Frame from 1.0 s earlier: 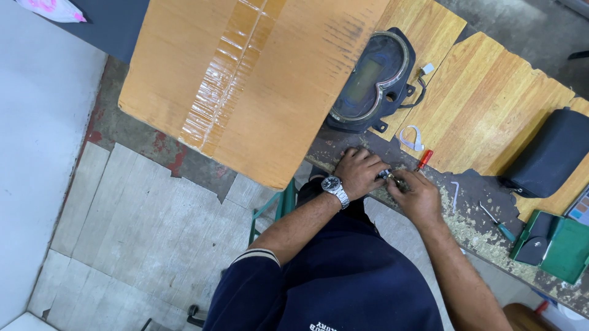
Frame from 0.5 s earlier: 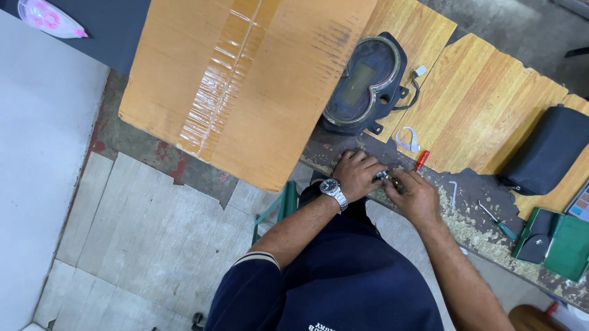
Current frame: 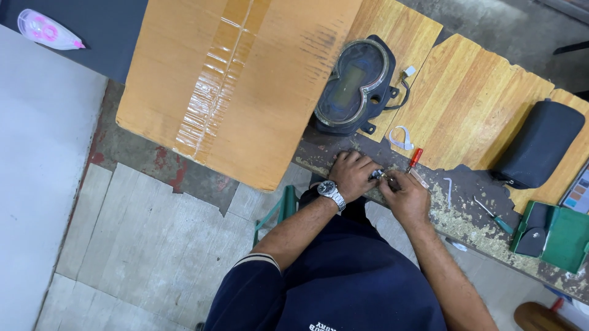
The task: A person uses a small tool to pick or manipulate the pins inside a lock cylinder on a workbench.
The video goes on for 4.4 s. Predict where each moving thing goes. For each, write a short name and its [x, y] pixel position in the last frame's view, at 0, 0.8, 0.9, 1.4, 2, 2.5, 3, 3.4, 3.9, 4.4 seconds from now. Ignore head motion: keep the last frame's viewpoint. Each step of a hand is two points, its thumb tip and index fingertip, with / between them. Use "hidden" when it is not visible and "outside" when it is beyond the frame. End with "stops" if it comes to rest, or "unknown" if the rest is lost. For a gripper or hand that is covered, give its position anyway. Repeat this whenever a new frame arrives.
red-handled screwdriver: [414, 161] [414, 161] [414, 161] [418, 158] [400, 181] [398, 182] [397, 182] [396, 182] [397, 182] [420, 163]
small dark pick tool: [392, 182] [426, 182] [431, 176] hidden hidden hidden hidden hidden hidden hidden
right hand: [382, 180]/[387, 176] [410, 179]/[412, 173] [417, 171]/[421, 173] [410, 163]/[418, 169] [397, 182]/[402, 176] [395, 181]/[399, 178] [393, 182]/[397, 179] [393, 182]/[396, 178] [393, 181]/[396, 178] [412, 166]/[420, 155]

